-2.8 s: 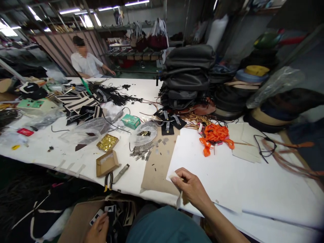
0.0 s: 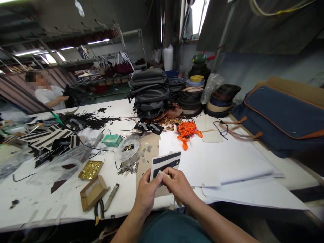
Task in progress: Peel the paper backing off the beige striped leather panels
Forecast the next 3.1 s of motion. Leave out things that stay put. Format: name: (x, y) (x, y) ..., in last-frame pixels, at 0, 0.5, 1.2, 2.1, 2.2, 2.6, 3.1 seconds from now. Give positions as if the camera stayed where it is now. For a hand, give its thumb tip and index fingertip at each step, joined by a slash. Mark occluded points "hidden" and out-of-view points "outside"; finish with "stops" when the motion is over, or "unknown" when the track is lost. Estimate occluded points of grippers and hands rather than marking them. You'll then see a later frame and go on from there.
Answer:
beige striped leather panel: (165, 170) (203, 207) outside (169, 180) (175, 178) (216, 180) (222, 164)
strip of pale paper tape: (161, 174) (170, 182) (164, 184) (179, 165) (180, 167) (181, 170) (189, 165)
left hand: (160, 175)/(160, 167) (162, 178)/(163, 169) (162, 181)/(166, 181) (146, 183)/(141, 176) (147, 184)/(145, 178) (173, 170)/(168, 153) (178, 158)/(177, 158)
right hand: (160, 173)/(164, 181) (171, 181)/(174, 189) (163, 184)/(166, 191) (178, 163)/(179, 169) (180, 163)/(183, 170) (182, 169)/(190, 174) (190, 163)/(194, 172)

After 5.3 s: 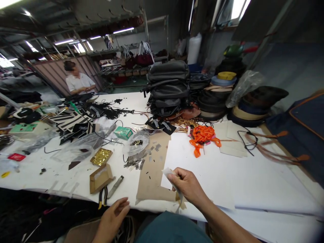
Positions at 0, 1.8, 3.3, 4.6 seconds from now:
beige striped leather panel: (154, 124) (157, 120) (189, 186) (185, 189)
strip of pale paper tape: (168, 173) (182, 148) (196, 184) (204, 198)
left hand: (129, 207)/(129, 200) (157, 119)/(158, 121) (193, 179)/(190, 171) (180, 191)/(183, 183)
right hand: (168, 174)/(173, 183) (183, 142)/(183, 152) (196, 182)/(193, 189) (206, 198)/(206, 203)

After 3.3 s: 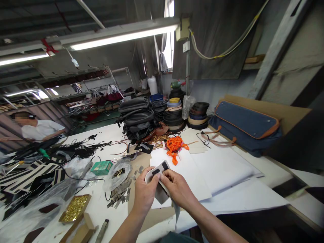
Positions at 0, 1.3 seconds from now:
strip of pale paper tape: (161, 176) (168, 183)
left hand: (158, 173)/(157, 169) (153, 187)/(157, 183)
right hand: (160, 174)/(162, 181) (167, 181)/(171, 187)

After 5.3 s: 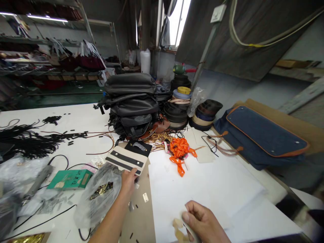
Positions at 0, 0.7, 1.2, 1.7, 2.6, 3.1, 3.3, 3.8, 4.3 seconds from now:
beige striped leather panel: (127, 160) (166, 231) outside outside outside outside outside outside outside
strip of pale paper tape: (185, 218) outside outside hidden outside outside outside outside outside
left hand: (138, 166)/(136, 166) outside outside outside outside outside outside outside (184, 237)/(173, 226)
right hand: (183, 211)/(187, 221) outside outside unknown

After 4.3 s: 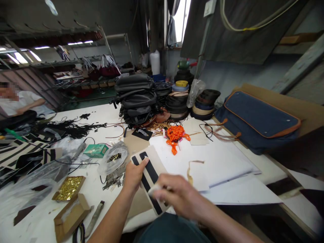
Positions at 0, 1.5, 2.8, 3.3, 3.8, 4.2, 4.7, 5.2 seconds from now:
beige striped leather panel: (142, 134) (142, 134) (142, 130) (142, 131) (152, 153) (159, 183) (169, 191) (171, 190)
strip of pale paper tape: (153, 191) (156, 179) hidden hidden (165, 153) (160, 164) (167, 168) (170, 170)
left hand: (148, 158)/(145, 158) outside (149, 138)/(148, 133) (146, 136)/(147, 136) (145, 141)/(146, 145) (146, 157)/(147, 155) (169, 170)/(166, 166) (170, 169)/(166, 167)
right hand: (158, 193)/(166, 200) (155, 179)/(160, 183) unknown

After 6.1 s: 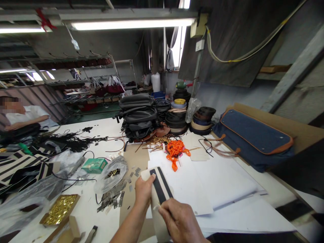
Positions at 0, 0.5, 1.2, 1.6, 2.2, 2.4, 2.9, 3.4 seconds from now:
beige striped leather panel: (159, 198) (158, 213) (151, 183) (154, 183) (153, 182) (153, 184) (146, 179) (145, 178)
strip of pale paper tape: (157, 209) (169, 208) (170, 203) (169, 205) (169, 205) (169, 207) (161, 203) (158, 205)
left hand: (157, 176)/(154, 176) (148, 183)/(146, 181) (158, 199)/(158, 195) (169, 207)/(163, 197) (167, 202)/(161, 194) (168, 202)/(163, 198) (158, 198)/(153, 190) (155, 195)/(152, 190)
right hand: (162, 204)/(165, 214) (169, 205)/(175, 214) (172, 200)/(177, 209) (170, 203)/(176, 215) (170, 208)/(177, 216) (168, 211)/(178, 219) (162, 205)/(167, 216) (158, 206)/(167, 218)

